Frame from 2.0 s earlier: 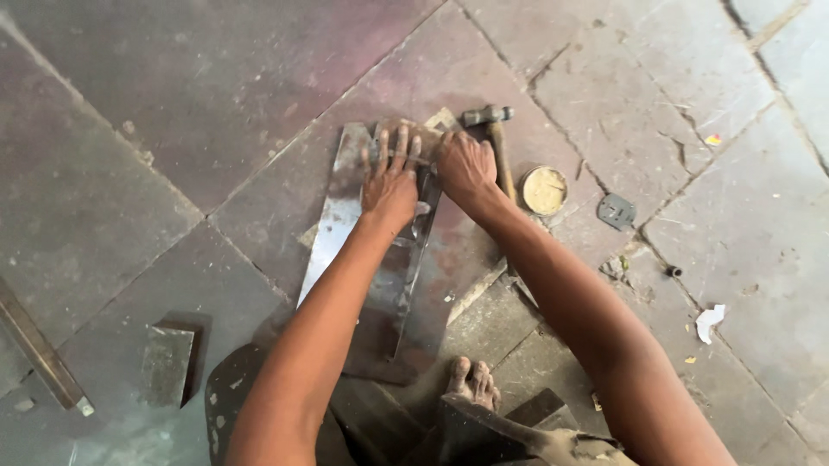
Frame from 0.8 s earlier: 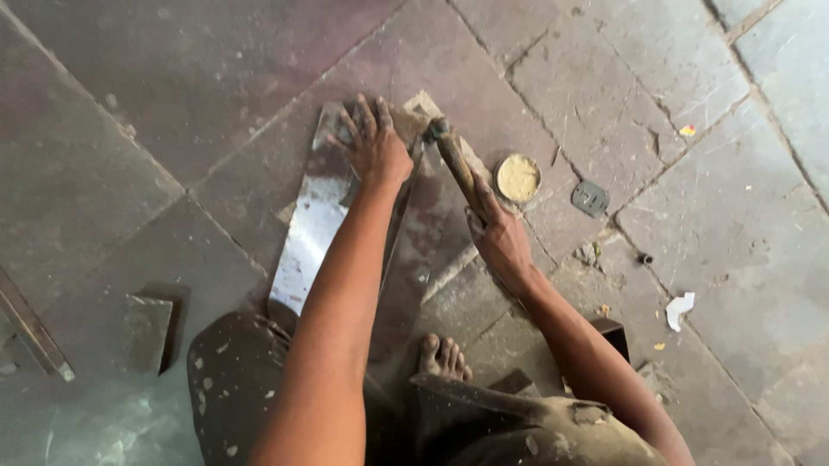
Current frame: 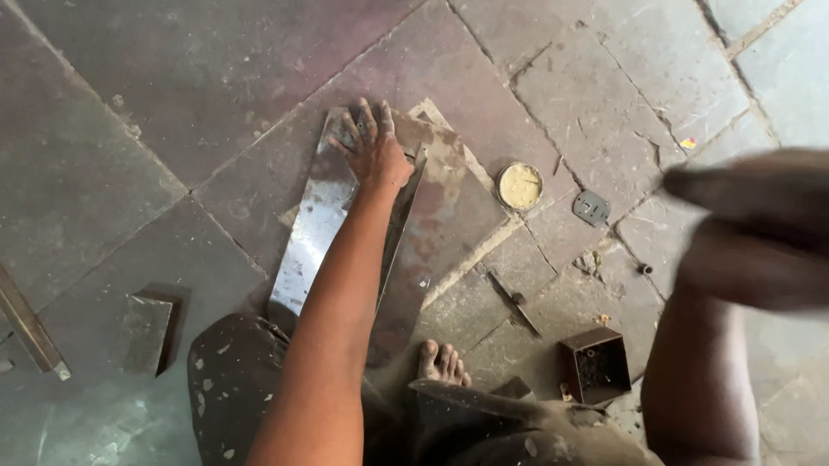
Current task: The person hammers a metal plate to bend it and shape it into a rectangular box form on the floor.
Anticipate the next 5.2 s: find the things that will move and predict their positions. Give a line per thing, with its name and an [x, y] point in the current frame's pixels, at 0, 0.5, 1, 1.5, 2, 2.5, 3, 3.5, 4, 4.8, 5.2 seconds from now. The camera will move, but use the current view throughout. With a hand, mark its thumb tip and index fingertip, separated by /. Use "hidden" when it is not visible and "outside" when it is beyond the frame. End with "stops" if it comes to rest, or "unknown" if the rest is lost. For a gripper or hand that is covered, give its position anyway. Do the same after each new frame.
ball-peen hammer with wooden handle: [758, 201] [749, 190] [700, 147] [461, 191] [493, 309] [493, 334] [692, 356] [725, 309] [502, 309] [471, 389] [471, 389]
rusty metal plate with cutout: [369, 236] [369, 237] [366, 244] [366, 243] [374, 225] [362, 202] [358, 197] [353, 193] [361, 206] [411, 241] [439, 269]
left hand: [422, 161]/[381, 104] [420, 169]/[382, 109] [415, 181]/[379, 119] [412, 174]/[378, 114] [414, 245]/[393, 260] [402, 199]/[395, 205] [420, 234]/[371, 179] [411, 224]/[368, 173] [420, 232]/[377, 179] [462, 285]/[450, 289] [476, 320]/[469, 322]
right hand: [588, 218]/[590, 198] [597, 188]/[593, 177] [529, 223]/[533, 216] [477, 228]/[492, 228] [496, 355]/[502, 379] [499, 400]/[505, 402] [561, 361]/[561, 349] [538, 341]/[541, 329] [490, 354]/[502, 341] [595, 417]/[604, 400] [610, 417]/[614, 405]

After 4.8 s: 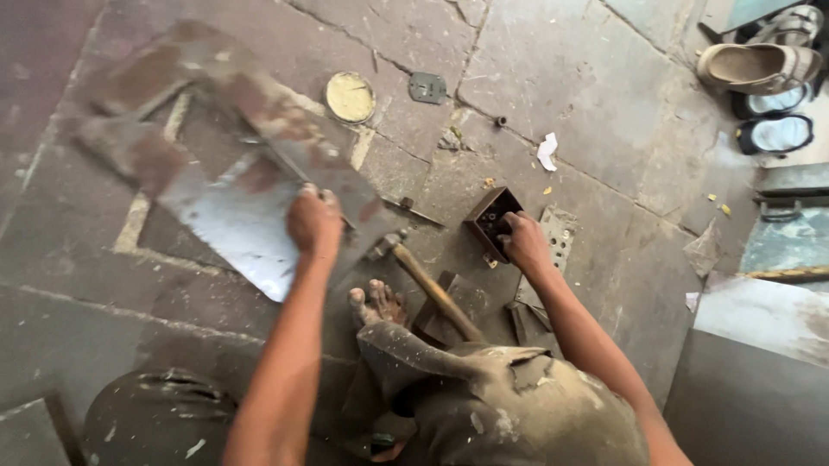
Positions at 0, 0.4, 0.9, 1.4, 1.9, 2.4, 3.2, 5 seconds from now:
rusty metal plate with cutout: [246, 175] [277, 182] [229, 181] [235, 166] [230, 162] [235, 162] [231, 159] [227, 138]
left hand: [323, 189]/[318, 200] [340, 209]/[340, 216] [154, 187]/[156, 174] [85, 108]/[84, 88] [103, 99]/[111, 93] [105, 108]/[110, 100] [94, 103]/[106, 98] [224, 287]/[225, 280]
right hand: [503, 235]/[504, 218] [505, 225]/[504, 214] [239, 131]/[241, 109] [245, 115]/[245, 105] [235, 111]/[240, 104] [240, 114]/[245, 107] [239, 113]/[242, 105] [130, 59]/[135, 58]

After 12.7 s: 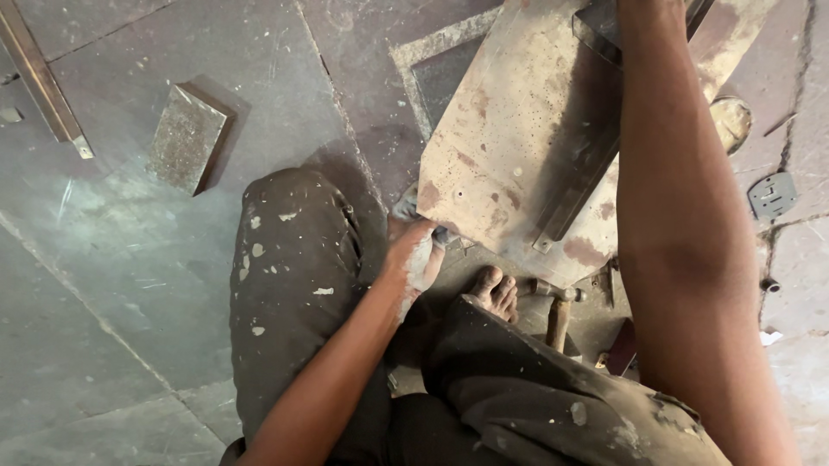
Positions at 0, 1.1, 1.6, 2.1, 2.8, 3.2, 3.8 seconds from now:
rusty metal plate with cutout: [563, 110] [592, 80] [610, 77] [634, 84] [642, 68] [623, 66] [620, 75]
long narrow metal channel strip: [32, 65] [32, 65] [32, 65] [32, 65] outside outside [613, 37]
left hand: [439, 222]/[438, 212] [462, 185]/[435, 176] [483, 202]/[464, 193] [523, 208]/[475, 213] outside [485, 34]/[466, 49] [543, 78]/[535, 84]

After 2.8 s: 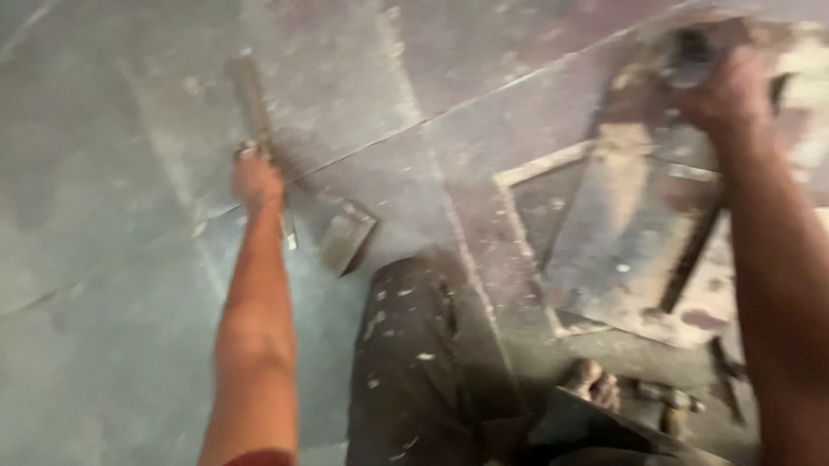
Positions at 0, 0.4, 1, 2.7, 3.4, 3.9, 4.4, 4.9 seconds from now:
ball-peen hammer with wooden handle: [674, 414] [674, 414] [674, 414] [674, 414] [674, 414] [674, 414] [674, 414] [642, 425]
rusty metal plate with cutout: [674, 188] [650, 188] [652, 194] [650, 200] [655, 207] [655, 192] stops
long narrow metal channel strip: [263, 149] [546, 142] [627, 171] [626, 177] [611, 185] [615, 176] [621, 159] [617, 170]
left hand: [266, 158]/[254, 153] [528, 172]/[515, 182] [585, 198]/[579, 202] [603, 196]/[587, 167] [589, 190]/[579, 150] [596, 185]/[584, 146] [599, 180]/[592, 144] [605, 178]/[597, 149]
right hand: [652, 91]/[696, 53] [629, 94]/[667, 39] [652, 100]/[700, 25] unknown

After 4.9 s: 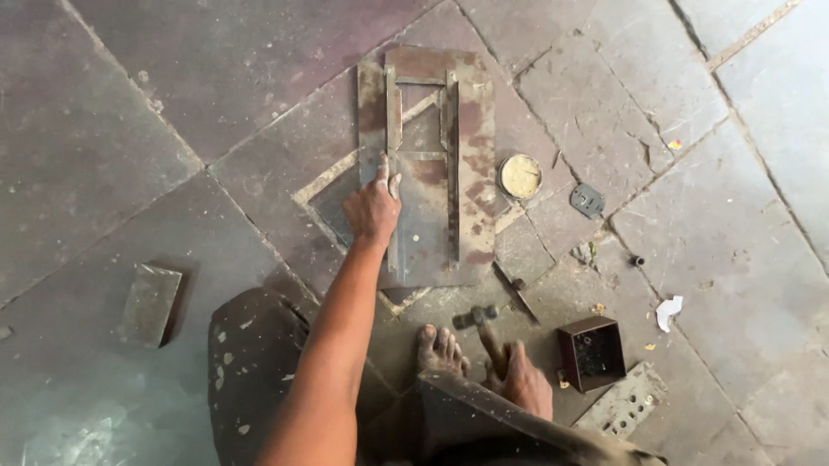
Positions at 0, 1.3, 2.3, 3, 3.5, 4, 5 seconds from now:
ball-peen hammer with wooden handle: [492, 347] [686, 306] [650, 250] [410, 349] stops
rusty metal plate with cutout: [427, 168] [427, 168] [427, 168] [427, 168] [427, 168] [427, 168] [434, 202]
long narrow metal channel strip: [392, 162] [398, 169] [395, 156] [391, 165] [393, 182] [390, 181] [399, 210]
left hand: [398, 176]/[385, 156] [401, 175]/[389, 154] [396, 171]/[385, 154] [398, 177]/[383, 157] [399, 96]/[385, 86] [395, 105]/[384, 84] [412, 132]/[405, 115]
right hand: [485, 369]/[508, 347] [540, 303]/[551, 288] [544, 290]/[552, 289] [461, 313]/[463, 310] [455, 371]/[462, 364] [471, 181]/[465, 171] [412, 99]/[424, 86]

